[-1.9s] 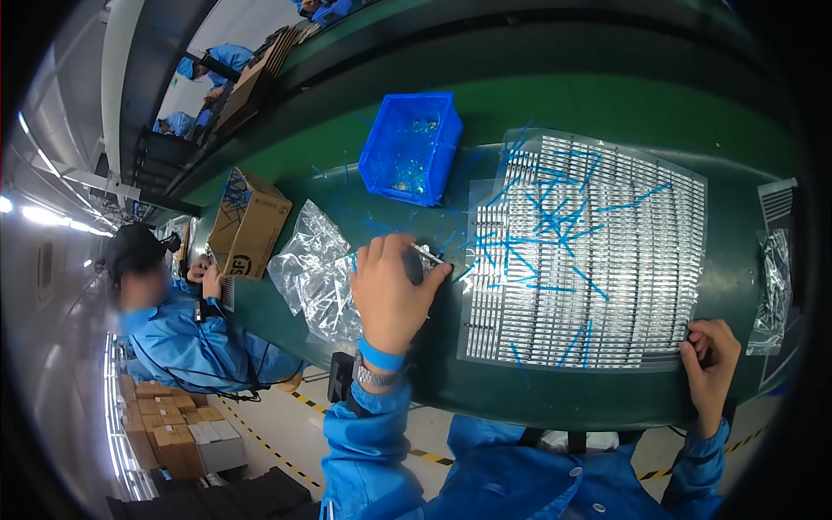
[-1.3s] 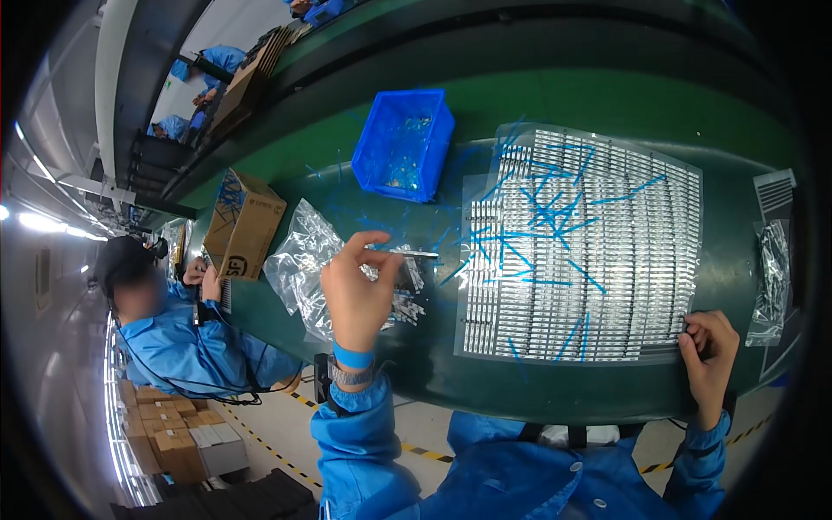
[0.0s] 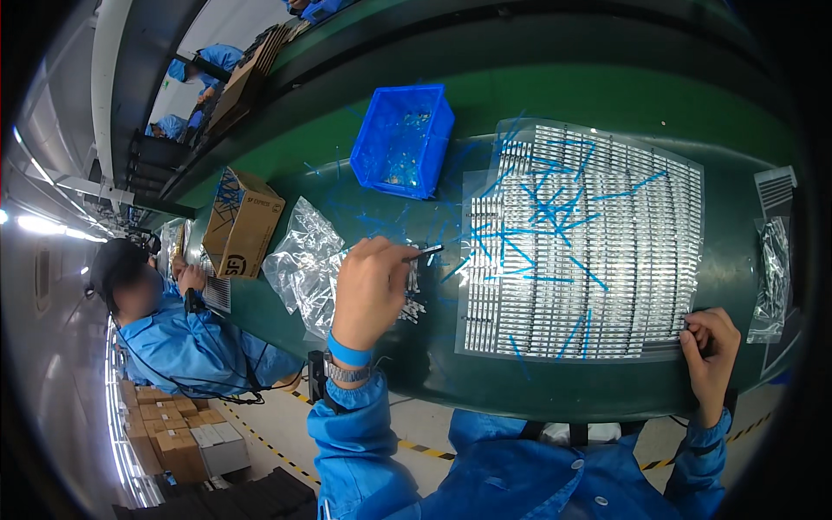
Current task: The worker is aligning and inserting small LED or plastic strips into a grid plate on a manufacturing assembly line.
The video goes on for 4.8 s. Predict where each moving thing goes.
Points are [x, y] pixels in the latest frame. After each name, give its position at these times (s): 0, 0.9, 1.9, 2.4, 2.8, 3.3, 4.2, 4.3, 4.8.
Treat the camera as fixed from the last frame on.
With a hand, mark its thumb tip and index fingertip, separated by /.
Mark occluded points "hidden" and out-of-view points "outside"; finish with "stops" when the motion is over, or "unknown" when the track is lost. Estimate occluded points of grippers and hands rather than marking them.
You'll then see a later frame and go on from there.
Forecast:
thin silver strip: [422, 252] [606, 363] [616, 381] [615, 386] [620, 398] [656, 398] [697, 358] [681, 353] [661, 339]
left hand: [400, 265]/[413, 251] [566, 374]/[596, 355] [620, 386]/[620, 379] [618, 390]/[617, 384] [613, 399]/[618, 394] [625, 412]/[627, 408] [486, 329]/[491, 318] [361, 238]/[349, 198] [538, 324]/[568, 291]
right hand: [686, 334]/[692, 321] [634, 386]/[622, 350] [633, 385]/[634, 376] [636, 389]/[636, 385] [638, 397]/[634, 394] [638, 389]/[636, 381] [709, 358]/[717, 355] [698, 353]/[708, 348] [685, 348]/[691, 336]

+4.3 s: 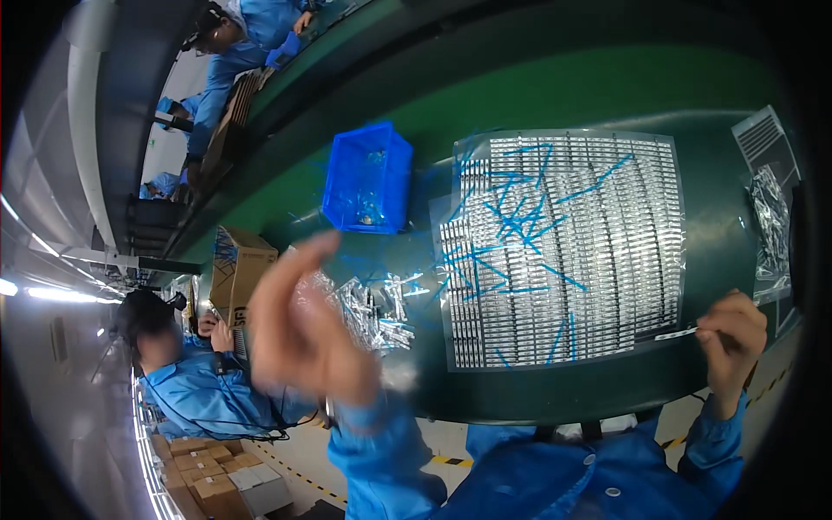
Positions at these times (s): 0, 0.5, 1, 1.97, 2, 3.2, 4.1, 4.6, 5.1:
thin silver strip: [677, 334] [657, 320] [652, 335] stops
left hand: [318, 286]/[304, 255] [509, 334]/[530, 299] [603, 366]/[619, 343] [593, 378]/[621, 345] [593, 379]/[621, 346] [597, 375]/[630, 344] [606, 369]/[641, 340] [617, 366]/[649, 338] [617, 364]/[647, 331]
right hand: [696, 331]/[706, 323] [683, 327]/[687, 314] [676, 339]/[677, 327] [676, 342]/[675, 325] [675, 342]/[675, 325] [673, 341]/[672, 323] [671, 338]/[671, 323] [674, 335]/[673, 322] [668, 328]/[674, 305]

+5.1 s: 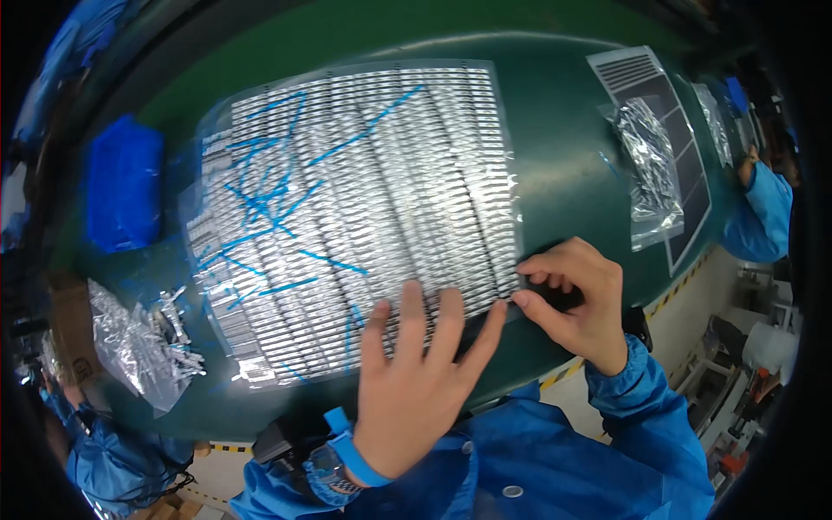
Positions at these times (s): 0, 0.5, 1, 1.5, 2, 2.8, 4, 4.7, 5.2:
thin silver strip: hidden hidden [194, 287] [156, 312] [440, 380] [437, 380] [463, 389] [523, 327] [503, 308]
left hand: [461, 349]/[493, 304] [315, 344]/[316, 312] [188, 292]/[182, 286] [156, 313]/[148, 302] [431, 390]/[420, 382] [444, 381]/[438, 377] [432, 403]/[436, 406] [128, 240]/[104, 203] [421, 370]/[445, 333]
right hand: [523, 295]/[526, 269] [544, 282]/[556, 264] [542, 280]/[552, 264] [541, 282]/[552, 269] [450, 378]/[451, 368] [469, 376]/[466, 367] [482, 390]/[481, 371] [554, 318]/[573, 307] [537, 300]/[542, 289]

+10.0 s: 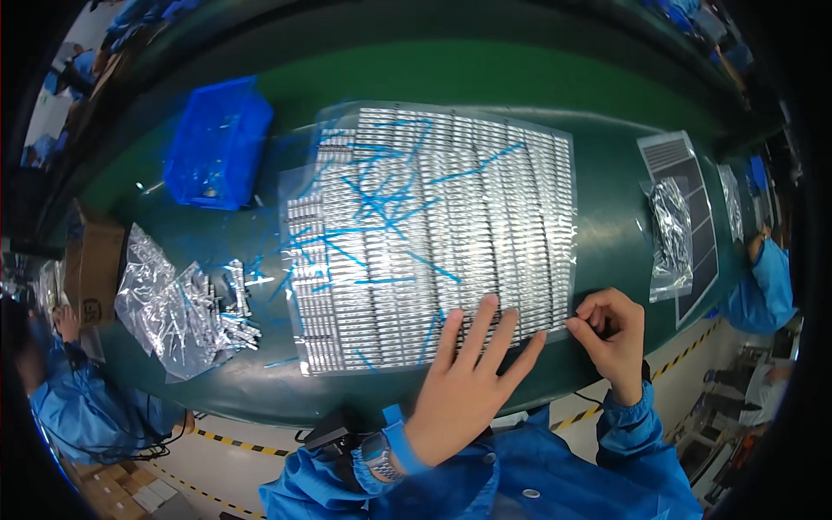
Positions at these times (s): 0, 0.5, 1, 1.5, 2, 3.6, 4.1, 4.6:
left hand: [497, 374]/[542, 335] [459, 387]/[491, 346] [392, 376]/[393, 335] [394, 372]/[392, 335] [397, 377]/[396, 339] [391, 377]/[390, 339] stops
right hand: [569, 323]/[582, 315] [582, 314]/[590, 280] [592, 257]/[588, 197] [586, 213]/[577, 175] [581, 183]/[568, 171] [579, 175]/[564, 171] [574, 176]/[560, 183] [578, 176]/[564, 185]

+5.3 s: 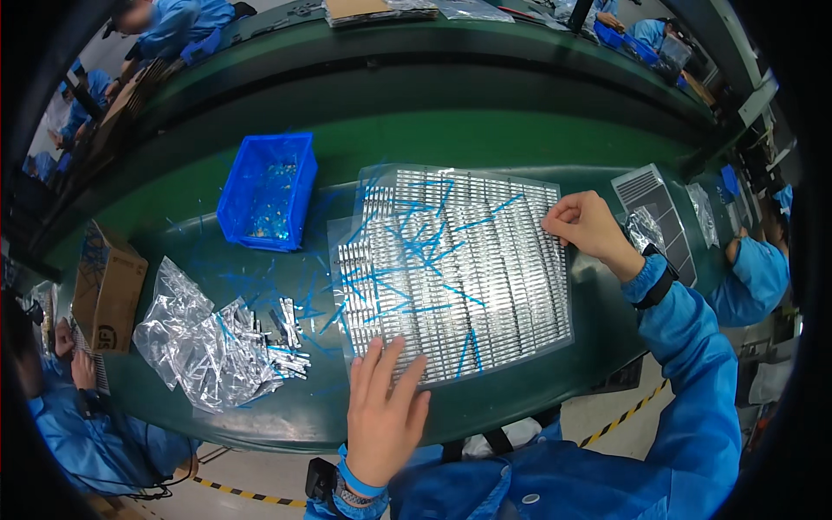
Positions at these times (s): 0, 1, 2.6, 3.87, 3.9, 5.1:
clear sheet with rows of silver strips: [455, 287] [473, 260] [462, 256] [463, 241] [460, 245] [488, 226]
left hand: [422, 396]/[424, 363] [442, 388]/[444, 347] [416, 383]/[405, 340] [606, 513]/outside [611, 513]/outside [311, 433]/[320, 435]
right hand: [547, 224]/[549, 223] [576, 190]/[574, 197] [461, 344]/[451, 283] [502, 289]/[494, 230] [503, 290]/[497, 231] [708, 462]/[703, 467]

